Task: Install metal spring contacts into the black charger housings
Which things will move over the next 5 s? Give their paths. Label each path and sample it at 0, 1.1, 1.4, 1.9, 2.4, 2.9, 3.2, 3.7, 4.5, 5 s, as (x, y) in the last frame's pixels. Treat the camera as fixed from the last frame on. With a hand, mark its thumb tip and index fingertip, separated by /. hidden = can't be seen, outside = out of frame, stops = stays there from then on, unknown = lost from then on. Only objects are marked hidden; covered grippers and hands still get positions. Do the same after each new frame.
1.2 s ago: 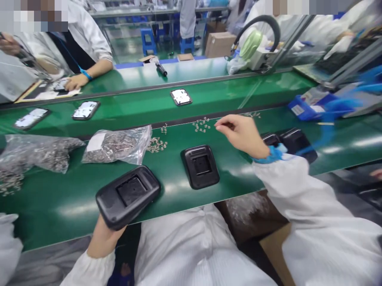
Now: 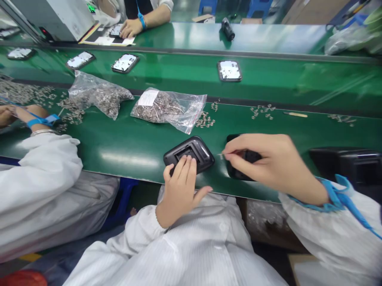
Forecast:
black charger housing: (189, 157) (193, 167) (194, 167) (199, 167) (130, 148) (123, 147) stops
black charger housing: (242, 157) (242, 157) (242, 157) (242, 157) (242, 157) (250, 154) (251, 159) (232, 165) (227, 162) (229, 162)
small metal spring contact: (220, 153) (194, 158) hidden hidden hidden hidden hidden hidden hidden hidden
small metal spring contact: hidden hidden hidden hidden hidden (236, 108) (245, 119) (229, 156) hidden hidden
left hand: (210, 185)/(196, 160) (225, 205)/(205, 171) (222, 202)/(202, 171) (215, 199)/(200, 170) (146, 165)/(130, 149) (261, 193)/(261, 170) (253, 191)/(244, 173) (240, 192)/(229, 178) (239, 187)/(228, 179) (239, 187)/(227, 178)
right hand: (229, 152)/(225, 155) (196, 159)/(199, 162) (196, 160)/(197, 163) (203, 150)/(198, 153) (212, 124)/(210, 124) (241, 110)/(240, 110) (248, 117)/(246, 117) (237, 153)/(231, 155) (234, 157)/(233, 159) (237, 160)/(228, 162)

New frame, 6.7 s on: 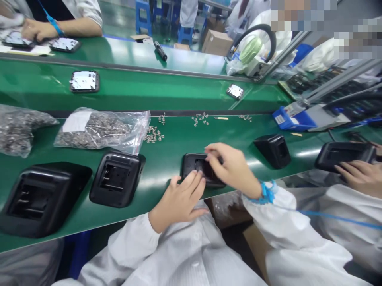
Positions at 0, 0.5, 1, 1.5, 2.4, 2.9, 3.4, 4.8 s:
black charger housing: (204, 170) (201, 176) (202, 175) (191, 174) (190, 173) (187, 176) (168, 178) (159, 174)
black charger housing: (273, 150) (273, 150) (273, 150) (273, 150) (273, 150) (273, 150) (273, 150) (224, 166)
left hand: (209, 209)/(204, 179) (208, 216)/(207, 188) (209, 213)/(207, 187) (210, 206)/(197, 183) (204, 195)/(198, 176) (195, 198)/(191, 180) (186, 206)/(177, 184) (233, 196)/(225, 172)
right hand: (209, 150)/(204, 145) (203, 123)/(205, 121) (207, 123)/(207, 125) (201, 157)/(197, 160) (196, 166)/(190, 169) (202, 147)/(199, 149) (195, 121)/(196, 121) (227, 156)/(221, 156)

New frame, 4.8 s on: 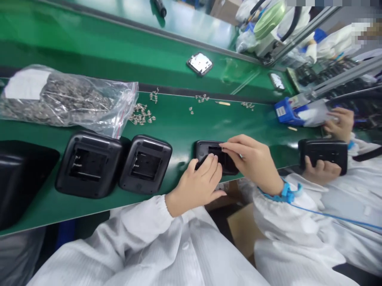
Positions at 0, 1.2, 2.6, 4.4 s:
black charger housing: (216, 157) (215, 160) (189, 170) (170, 169)
left hand: (224, 191)/(219, 166) (232, 185)/(222, 171) (215, 217)/(194, 180) (228, 223)/(230, 220)
right hand: (225, 148)/(218, 148) (223, 151)/(219, 151) (188, 110)/(186, 109) (271, 137)/(270, 138)

